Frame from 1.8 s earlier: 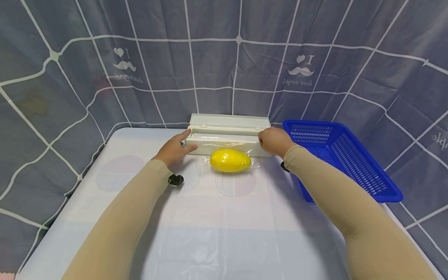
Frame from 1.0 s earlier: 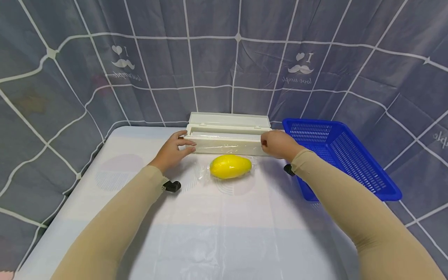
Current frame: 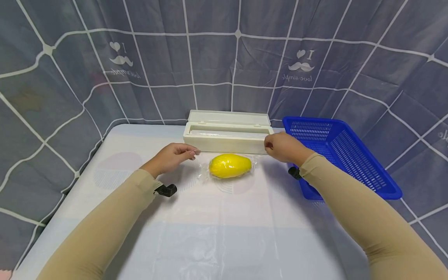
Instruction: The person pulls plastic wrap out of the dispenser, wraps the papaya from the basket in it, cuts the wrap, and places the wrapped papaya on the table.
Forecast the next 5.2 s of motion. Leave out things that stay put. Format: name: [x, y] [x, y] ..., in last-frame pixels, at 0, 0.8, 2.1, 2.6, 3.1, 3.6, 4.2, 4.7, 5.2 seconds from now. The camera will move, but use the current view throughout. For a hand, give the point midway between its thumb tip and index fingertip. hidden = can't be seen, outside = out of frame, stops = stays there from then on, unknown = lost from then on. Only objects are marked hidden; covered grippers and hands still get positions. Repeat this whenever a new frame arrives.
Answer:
clear plastic wrap sheet: [229, 162] [234, 169] stops
left hand: [194, 154] [198, 174] [217, 170] [214, 171] [213, 172] [214, 173] [220, 166] [220, 167] [227, 166]
right hand: [265, 150] [270, 166] [262, 178] [265, 178] [265, 179] [262, 182] [269, 178] [237, 162] [238, 168]

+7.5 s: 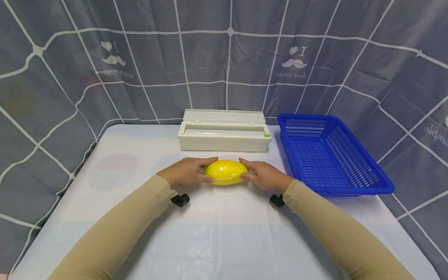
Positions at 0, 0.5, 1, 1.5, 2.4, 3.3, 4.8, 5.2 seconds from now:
clear plastic wrap sheet: [226, 173] [226, 172] [226, 172] [225, 172] [224, 175] [221, 180] stops
left hand: [213, 170] [210, 170] [210, 169] [210, 172] [209, 178] [216, 170] [215, 180] [215, 200]
right hand: [237, 167] [236, 168] [239, 168] [238, 167] [236, 168] [227, 171] stops

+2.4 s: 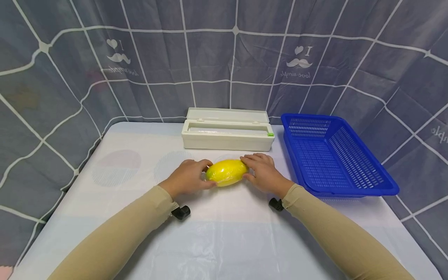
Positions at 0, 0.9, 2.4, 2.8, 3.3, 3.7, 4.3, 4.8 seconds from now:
left hand: [212, 176] [219, 169] [219, 179] [219, 198] [220, 199] [220, 199] [222, 190] [221, 181]
right hand: [239, 167] [230, 170] [230, 174] [230, 173] [229, 172] [228, 172] [227, 175] [227, 194]

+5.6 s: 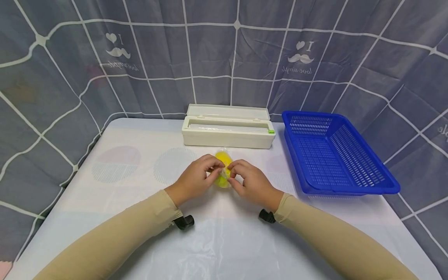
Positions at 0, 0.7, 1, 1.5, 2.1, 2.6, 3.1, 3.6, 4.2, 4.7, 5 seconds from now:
right hand: [228, 181] [228, 175] [225, 172] [226, 170] [221, 170] [220, 174] [223, 174] stops

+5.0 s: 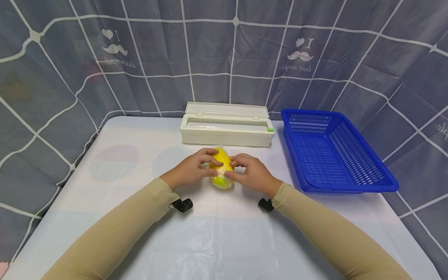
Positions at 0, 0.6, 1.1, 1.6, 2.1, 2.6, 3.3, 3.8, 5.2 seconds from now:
right hand: [224, 172] [227, 171] [227, 171] [227, 170] [227, 174] [226, 174] [227, 168] [228, 169] [239, 159]

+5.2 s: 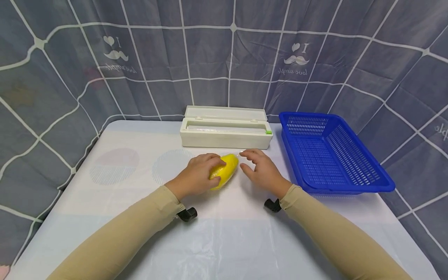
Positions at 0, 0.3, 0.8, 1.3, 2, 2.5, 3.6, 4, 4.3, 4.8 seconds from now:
yellow papaya: [223, 172] [223, 172] [225, 173] [226, 178] [225, 182] [222, 181] [229, 172] stops
clear plastic wrap sheet: [224, 171] [224, 171] [226, 173] [228, 178] [228, 185] [225, 186] [229, 178] [228, 176] stops
left hand: [220, 172] [222, 174] [220, 175] [221, 178] [219, 184] [216, 179] [220, 168] [218, 195] [220, 201] [220, 197]
right hand: [238, 160] [245, 154] [250, 151] [244, 161] [232, 175] [227, 178] [229, 162] stops

